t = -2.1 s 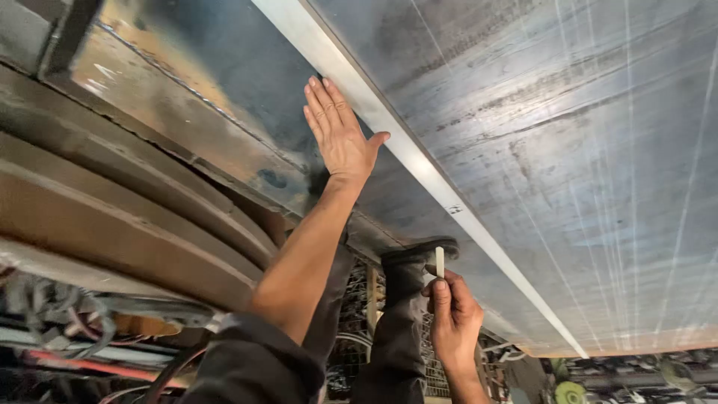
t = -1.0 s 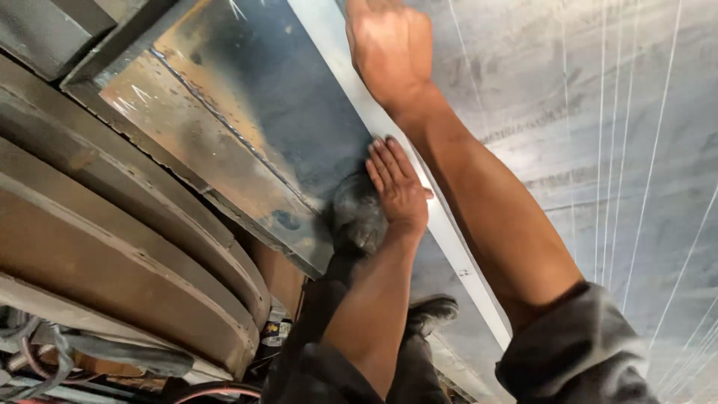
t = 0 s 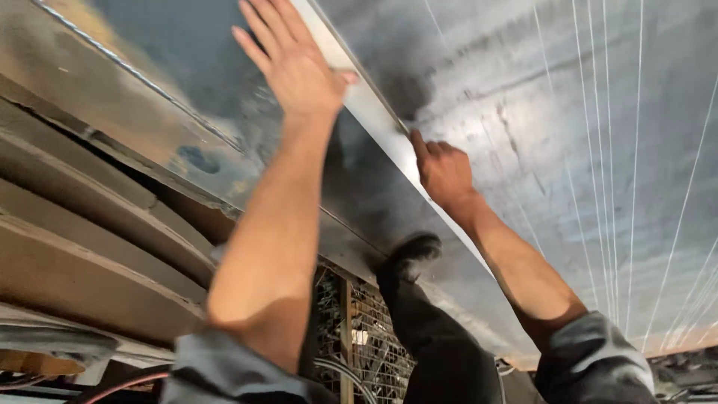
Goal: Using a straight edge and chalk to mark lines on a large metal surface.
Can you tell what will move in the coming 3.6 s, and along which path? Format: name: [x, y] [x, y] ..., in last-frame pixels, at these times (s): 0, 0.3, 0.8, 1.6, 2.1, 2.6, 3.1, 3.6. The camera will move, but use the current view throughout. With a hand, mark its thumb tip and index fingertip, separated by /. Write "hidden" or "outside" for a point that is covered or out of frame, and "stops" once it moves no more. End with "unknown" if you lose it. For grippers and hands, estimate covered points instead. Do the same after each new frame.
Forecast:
white chalk stick: [404, 127] [433, 180] [418, 225] [472, 225] [467, 217] [461, 208] [508, 275] [485, 284]
long aluminium straight edge: [393, 140] [424, 179] [458, 219] [460, 227] [511, 288] [505, 272] [441, 232] [487, 264]
right hand: [421, 155]/[414, 127] [447, 204]/[447, 186] [435, 233]/[434, 224] [483, 246]/[478, 236] [414, 155]/[416, 134] [468, 229]/[469, 213] [515, 291]/[516, 281] [493, 294]/[495, 289]

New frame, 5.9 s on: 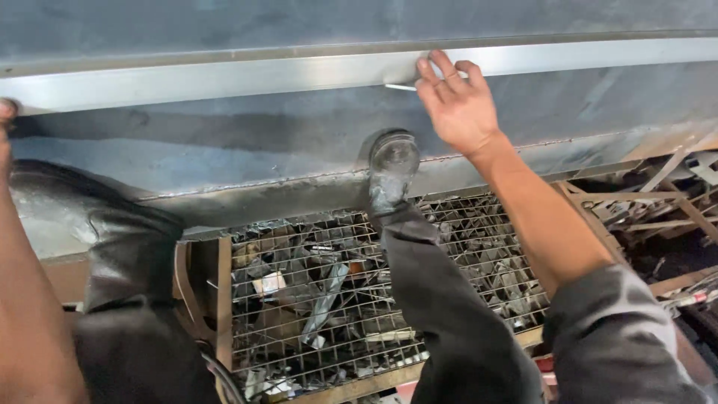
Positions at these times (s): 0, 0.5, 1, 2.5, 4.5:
white chalk stick: [401, 86] [400, 85] [378, 38] [605, 89] outside
long aluminium straight edge: [359, 70] [403, 59] [374, 62] [599, 59] outside
right hand: [429, 96]/[426, 85] [425, 90]/[421, 80] [412, 58]/[402, 34] [632, 92]/[631, 82] outside

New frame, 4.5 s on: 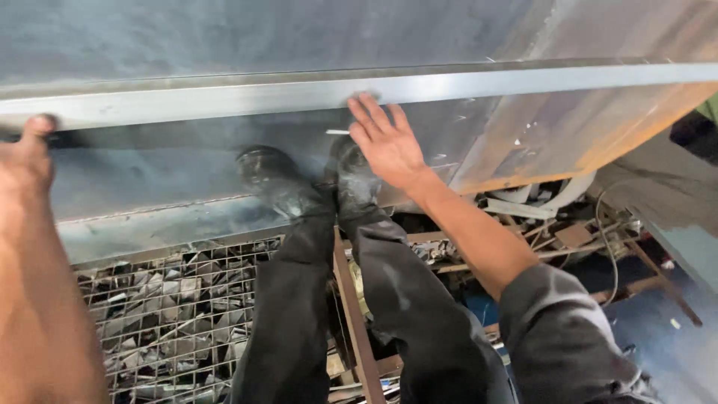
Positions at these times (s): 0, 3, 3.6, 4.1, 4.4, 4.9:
white chalk stick: [338, 132] outside [538, 278] [444, 175] [391, 116] [307, 22]
long aluminium straight edge: [359, 92] [482, 86] [436, 93] [440, 86] [307, 98] [307, 98]
left hand: [44, 129]/[18, 135] [272, 103]/[196, 18] [306, 96]/[279, 22] [293, 87]/[288, 30] [259, 136]/[259, 96] [85, 328]/[125, 276]
right hand: [369, 143]/[362, 131] outside [529, 295]/[547, 269] outside [260, 381]/[242, 356] [316, 45]/[308, 44]

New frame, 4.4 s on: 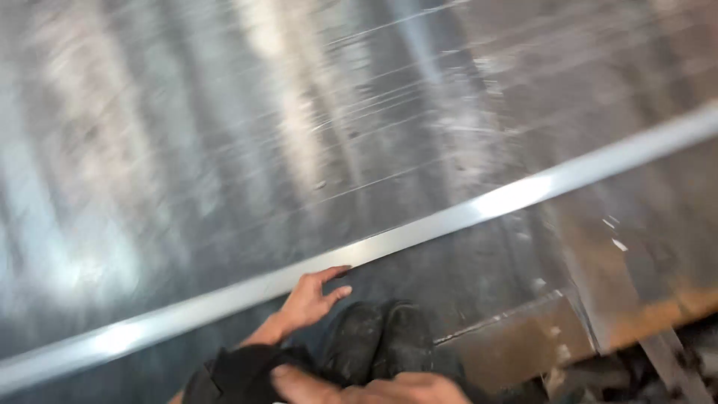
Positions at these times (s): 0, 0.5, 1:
white chalk stick: [393, 191] [347, 192] [306, 204]
left hand: [344, 286]/[340, 260] outside outside
right hand: outside/[302, 365] [355, 201]/[353, 206] [313, 216]/[314, 220]

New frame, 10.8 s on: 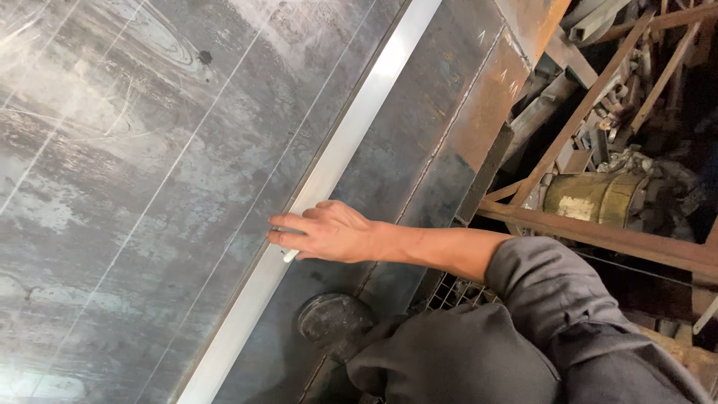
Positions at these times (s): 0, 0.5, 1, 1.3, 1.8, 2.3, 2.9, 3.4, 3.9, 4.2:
white chalk stick: [291, 255] [289, 290] outside outside outside outside outside stops
long aluminium straight edge: [312, 196] [238, 273] [238, 273] [238, 273] [238, 273] [238, 273] outside stops
right hand: [300, 260]/[271, 235] [283, 307]/[263, 285] outside outside outside outside outside outside stops

